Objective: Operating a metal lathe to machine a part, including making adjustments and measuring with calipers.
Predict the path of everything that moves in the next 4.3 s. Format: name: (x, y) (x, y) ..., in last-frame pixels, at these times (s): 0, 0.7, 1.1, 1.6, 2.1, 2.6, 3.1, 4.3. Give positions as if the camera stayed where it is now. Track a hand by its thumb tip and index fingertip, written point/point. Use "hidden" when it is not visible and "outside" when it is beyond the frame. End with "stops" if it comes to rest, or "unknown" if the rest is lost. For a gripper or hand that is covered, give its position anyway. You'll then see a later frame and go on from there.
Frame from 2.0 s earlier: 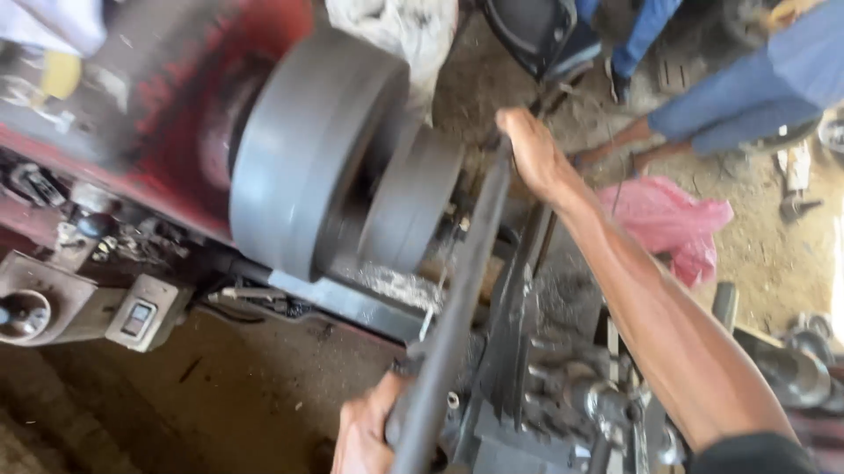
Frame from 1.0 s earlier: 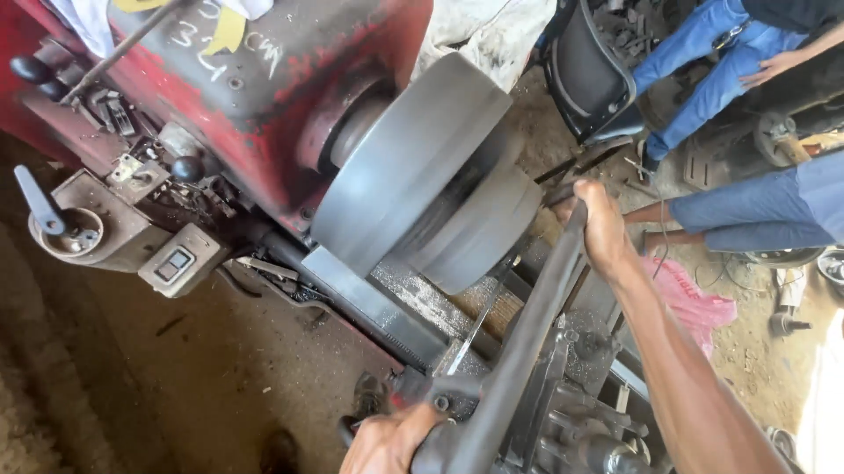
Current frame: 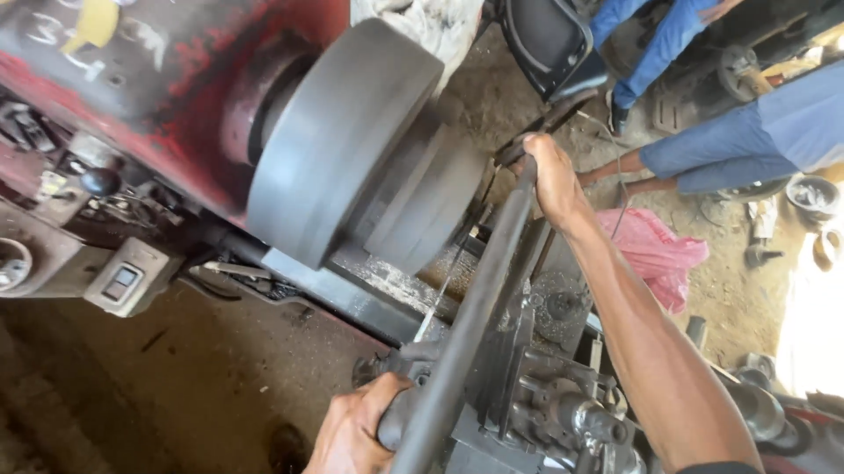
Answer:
gray tubular-frame hacksaw: (477, 309) (467, 321) (470, 323) (479, 314) (477, 317) (458, 314) (463, 305) (463, 302)
left hand: (429, 453)/(422, 401) (419, 454)/(420, 409) (431, 451)/(421, 414) (435, 435)/(418, 410) (416, 438)/(427, 409) (394, 430)/(395, 407) (440, 421)/(425, 413) (431, 431)/(422, 395)
right hand: (530, 144)/(537, 168) (529, 147)/(513, 160) (531, 151)/(525, 162) (533, 140)/(534, 165) (526, 144)/(529, 172) (530, 151)/(516, 164) (534, 143)/(527, 158) (539, 137)/(526, 150)

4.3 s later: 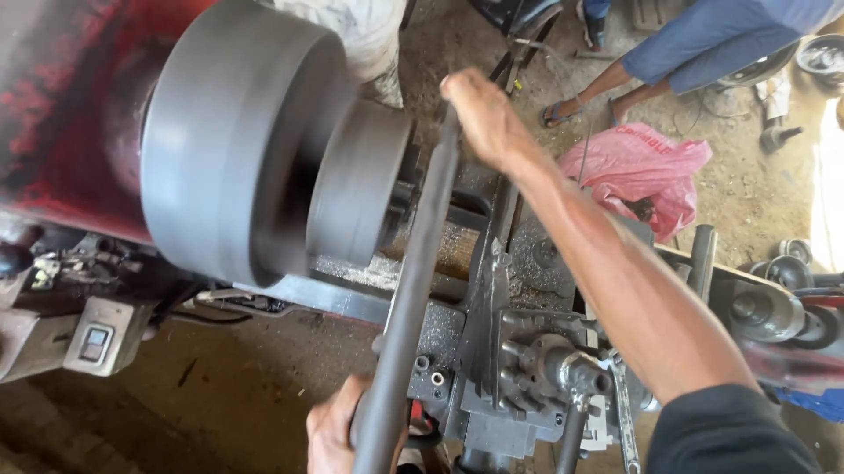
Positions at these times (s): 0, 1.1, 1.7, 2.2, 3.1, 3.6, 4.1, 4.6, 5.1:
gray tubular-frame hacksaw: (414, 283) (423, 298) (432, 310) (436, 299) (436, 294) (433, 298) (434, 303) (436, 312) (423, 318)
left hand: (409, 420)/(396, 385) (398, 438)/(414, 403) (403, 450)/(395, 402) (402, 447)/(392, 422) (392, 444)/(382, 414) (381, 454)/(386, 430) (402, 459)/(395, 427) (388, 465)/(388, 426) (381, 460)/(386, 425)
right hand: (454, 81)/(450, 99) (453, 92)/(447, 109) (458, 97)/(468, 119) (453, 102)/(445, 123) (455, 93)/(442, 110) (455, 113)/(437, 121) (450, 112)/(431, 137) (453, 124)/(438, 146) (452, 116)/(453, 119)

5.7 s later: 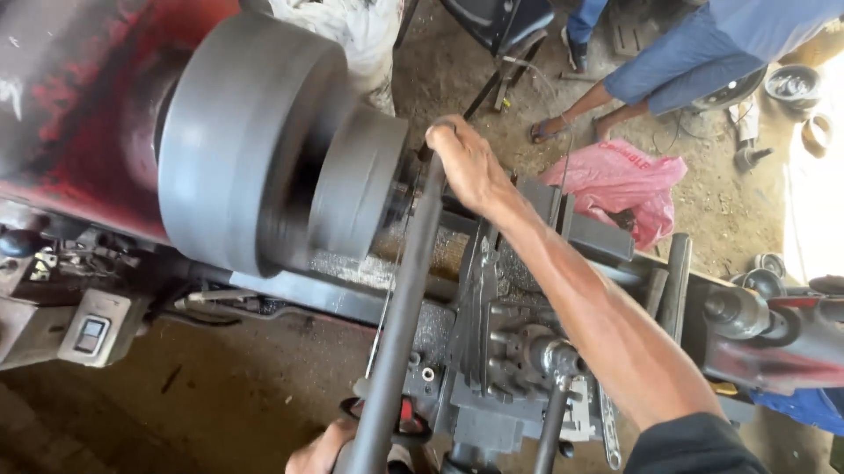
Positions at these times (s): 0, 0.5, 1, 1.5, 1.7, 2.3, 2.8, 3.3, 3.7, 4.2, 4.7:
gray tubular-frame hacksaw: (404, 305) (418, 307) (426, 310) (426, 314) (430, 306) (424, 304) (426, 304) (423, 309) (423, 303) (430, 312) (420, 311)
left hand: (383, 448)/(378, 427) (384, 451)/(385, 420) (387, 458)/(374, 434) (376, 448)/(374, 434) (378, 442)/(372, 431) (387, 450)/(368, 431) (385, 454)/(375, 427) (379, 449)/(372, 427) (397, 460)/(374, 434) (373, 445)/(383, 418) (381, 464)/(368, 435)
right hand: (437, 129)/(433, 145) (445, 124)/(440, 134) (452, 123)/(452, 153) (445, 134)/(434, 149) (446, 122)/(434, 132) (444, 115)/(450, 140) (444, 124)/(435, 137) (441, 132)/(428, 150) (447, 128)/(442, 152) (447, 135)/(430, 141) (448, 128)/(432, 131)

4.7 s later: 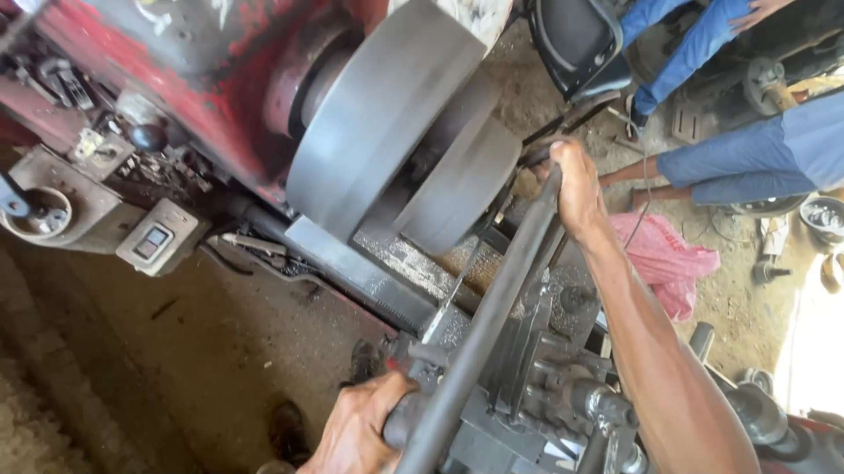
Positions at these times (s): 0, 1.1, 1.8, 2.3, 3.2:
gray tubular-frame hacksaw: (491, 313) (588, 373) outside outside outside
blue-gray switch lever: (9, 196) (9, 196) outside (20, 150) (36, 188)
left hand: (433, 445)/(413, 415) outside/(441, 470) (35, 163)/outside (44, 160)/(16, 160) outside
right hand: (561, 150)/(537, 148) (697, 185)/(682, 167) outside outside (807, 461)/(712, 448)

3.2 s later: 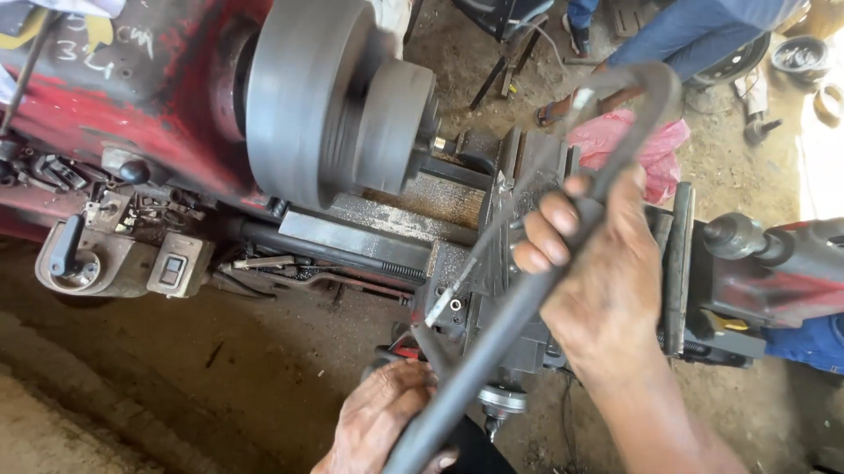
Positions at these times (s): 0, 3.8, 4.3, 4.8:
gray tubular-frame hacksaw: (527, 283) hidden hidden (614, 171)

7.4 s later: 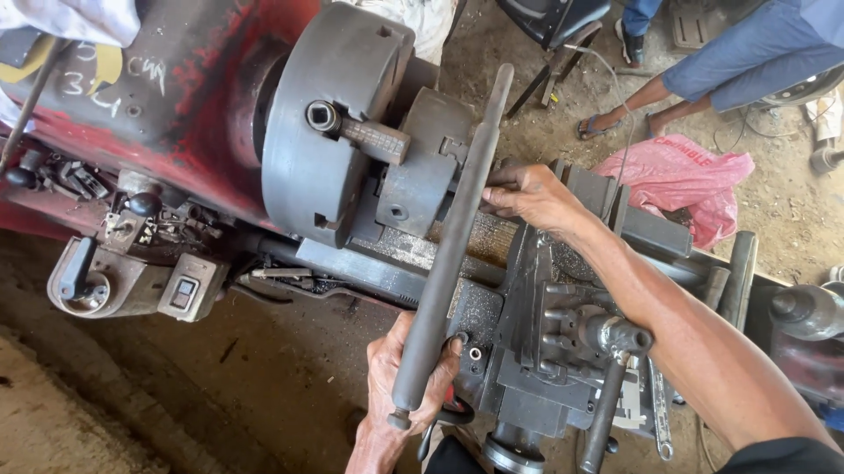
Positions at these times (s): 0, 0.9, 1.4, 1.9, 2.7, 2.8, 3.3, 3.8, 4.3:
gray tubular-frame hacksaw: (452, 244) (476, 221) (479, 196) (478, 196) (469, 207) (456, 247) (450, 258) (449, 263) (464, 248)
left hand: (461, 343)/(443, 332) (476, 326)/(462, 319) (470, 303)/(459, 303) (468, 308)/(453, 309) (464, 297)/(443, 310) (443, 336)/(421, 354) (452, 362)/(414, 337) (452, 356)/(433, 348) (463, 343)/(439, 337)
right hand: (488, 199)/(479, 191) (474, 195)/(479, 183) (472, 190)/(479, 185) (481, 187)/(482, 180) (485, 192)/(485, 188) stops

